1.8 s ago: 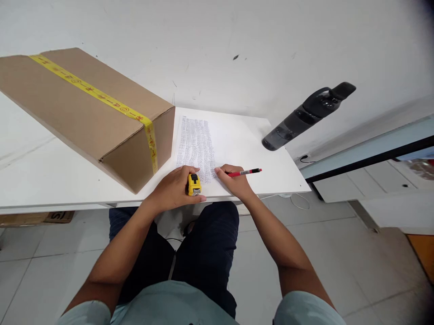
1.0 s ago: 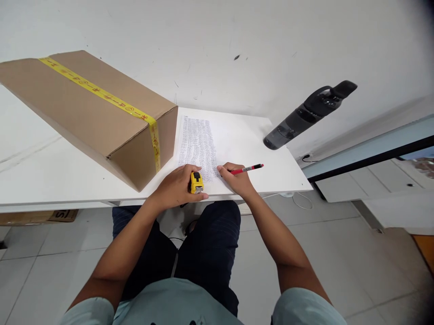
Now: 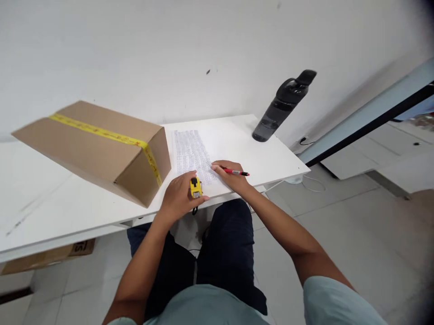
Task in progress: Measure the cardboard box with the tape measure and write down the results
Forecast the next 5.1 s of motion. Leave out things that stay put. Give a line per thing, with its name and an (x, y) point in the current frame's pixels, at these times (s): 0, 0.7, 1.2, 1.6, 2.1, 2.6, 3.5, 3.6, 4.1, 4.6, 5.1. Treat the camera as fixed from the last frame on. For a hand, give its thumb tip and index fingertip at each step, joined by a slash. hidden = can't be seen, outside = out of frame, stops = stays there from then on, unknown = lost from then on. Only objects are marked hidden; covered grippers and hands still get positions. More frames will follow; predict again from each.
cardboard box with yellow tape: (105, 149) (105, 149) (105, 149) (105, 149) (105, 149) (105, 149) (91, 154) (110, 158) (122, 162) stops
yellow tape measure: (196, 187) (165, 222) (176, 101) (148, 120) (154, 121) (186, 222) (210, 166) (212, 167) (214, 169) (174, 222) (215, 138)
red and black pen: (232, 172) (222, 164) stops
left hand: (209, 198)/(199, 177) (173, 249)/(175, 226) outside (115, 204)/(110, 181) (100, 194)/(101, 183) unknown
right hand: (214, 166)/(215, 171) (166, 226)/(154, 201) (176, 92)/(174, 91) (158, 114)/(157, 103) (164, 119)/(165, 103) (194, 241)/(189, 208) (210, 168)/(212, 166) (212, 168)/(214, 165) (219, 174)/(216, 166) (175, 245)/(172, 213) (222, 144)/(227, 117)

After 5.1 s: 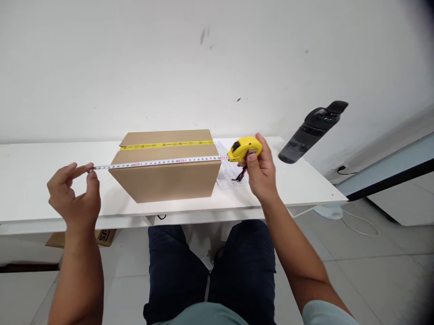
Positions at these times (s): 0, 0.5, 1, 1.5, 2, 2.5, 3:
cardboard box with yellow tape: (167, 165) (167, 165) (167, 165) (167, 165) (166, 163) (165, 175) (152, 169)
yellow tape measure: (244, 149) (237, 149) (258, 177) (226, 190) (212, 126) (222, 163) (239, 223)
left hand: (96, 174)/(73, 164) (117, 180)/(107, 166) (146, 223)/(129, 227) (186, 223)/(172, 217) (145, 196)/(128, 190) (154, 120)/(150, 114) (156, 139)/(161, 126)
right hand: (250, 155)/(255, 134) (241, 154)/(243, 135) (265, 186)/(267, 159) (232, 199)/(241, 164) (214, 128)/(215, 124) unknown

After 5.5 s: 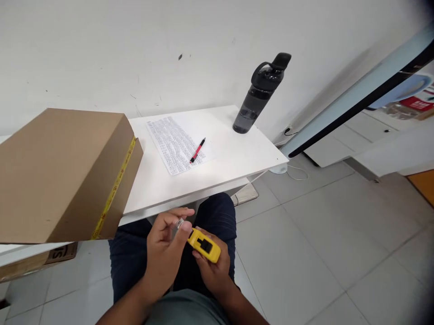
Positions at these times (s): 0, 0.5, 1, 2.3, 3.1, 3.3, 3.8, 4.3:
yellow tape measure: (204, 245) (192, 228) (193, 190) (163, 191) stops
red and black pen: (197, 151) (197, 151) (197, 151) (204, 166) stops
left hand: (188, 222)/(181, 230) (193, 230)/(188, 214) (201, 197)/(198, 183) (169, 192)/(166, 186) stops
right hand: (194, 250)/(205, 235) (190, 238)/(193, 221) (210, 149)/(201, 137) (185, 168)/(193, 176) (185, 167)/(193, 176) stops

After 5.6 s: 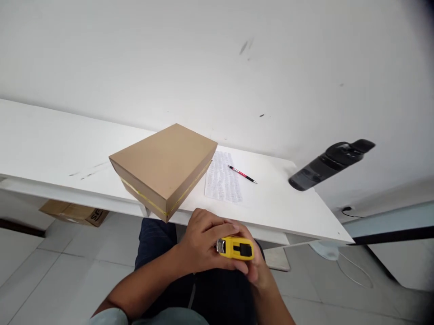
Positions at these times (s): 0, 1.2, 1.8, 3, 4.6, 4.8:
yellow tape measure: (235, 248) (239, 124) (214, 131) (256, 185) (207, 258) (182, 267)
left hand: (248, 273)/(241, 228) (108, 228)/(110, 250) (153, 194)/(146, 218) (97, 113)/(85, 130) (156, 237)/(143, 242) (176, 247)/(163, 258)
right hand: (248, 269)/(226, 221) (244, 123)/(238, 125) (218, 133)/(218, 126) (246, 194)/(257, 181) (199, 261)/(207, 243) (179, 272)/(180, 250)

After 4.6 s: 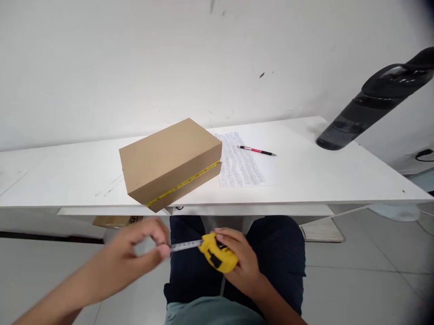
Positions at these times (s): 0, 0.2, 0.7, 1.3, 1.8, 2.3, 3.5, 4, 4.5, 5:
cardboard box with yellow tape: (170, 163) (170, 163) (164, 162) (176, 176) (180, 158) stops
yellow tape measure: (218, 253) (202, 261) (243, 164) (198, 247) (217, 242) (222, 217) (249, 225) (252, 210) (242, 186) (244, 185)
red and black pen: (256, 150) (256, 150) (256, 150) (256, 150) (256, 150) (256, 150) (256, 150) (256, 150) (306, 163) (301, 168)
left hand: (159, 243)/(151, 249) (191, 244)/(183, 255) (163, 205)/(130, 193) (152, 133)/(146, 118) (132, 163)/(162, 143) (130, 208)/(126, 208) (195, 259)/(193, 257) (254, 219)/(256, 198) (247, 191)/(243, 171) (248, 191)/(246, 173)
right hand: (216, 254)/(217, 238) (201, 266)/(196, 246) (233, 173)/(231, 164) (191, 296)/(187, 242) (206, 274)/(215, 226) (219, 241)/(236, 201) (265, 233)/(250, 202) (277, 158)/(272, 157) (280, 154)/(275, 153) (271, 166)/(277, 179)

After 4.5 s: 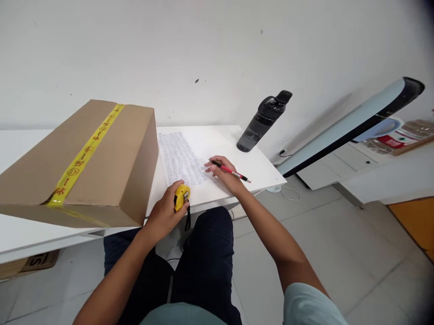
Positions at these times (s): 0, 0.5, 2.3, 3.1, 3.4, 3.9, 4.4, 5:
yellow tape measure: (181, 197) (183, 196) hidden (183, 197) (184, 197) (184, 197) (188, 202) (185, 199)
red and black pen: (229, 171) (226, 175) (233, 165) (229, 173) (229, 174) (230, 173) (232, 176) (214, 168)
right hand: (211, 163)/(209, 161) (206, 174)/(211, 185) (240, 161)/(239, 153) (210, 172)/(214, 183) (210, 173)/(214, 183) (212, 173)/(218, 183) (211, 171)/(211, 180) (216, 169)/(222, 157)

